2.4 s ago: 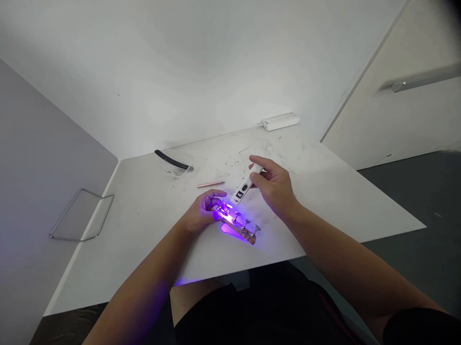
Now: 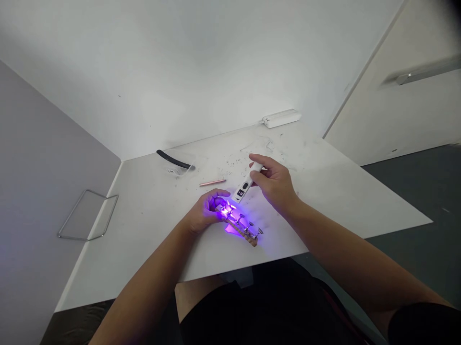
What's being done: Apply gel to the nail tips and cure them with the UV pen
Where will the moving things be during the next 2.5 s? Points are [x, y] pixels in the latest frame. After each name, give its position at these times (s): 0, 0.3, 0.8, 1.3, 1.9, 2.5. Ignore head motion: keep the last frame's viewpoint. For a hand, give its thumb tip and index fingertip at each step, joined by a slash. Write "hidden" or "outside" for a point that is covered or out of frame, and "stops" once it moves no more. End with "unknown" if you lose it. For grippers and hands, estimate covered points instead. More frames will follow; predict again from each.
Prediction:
gold nail tip holder stand: [238, 224] [238, 225] [238, 225] [236, 224] [227, 214] [225, 212]
left hand: [226, 218]/[228, 195] [226, 218]/[228, 195] [227, 219]/[229, 196] [225, 215]/[227, 194] [216, 207]/[217, 189] [214, 206]/[216, 188]

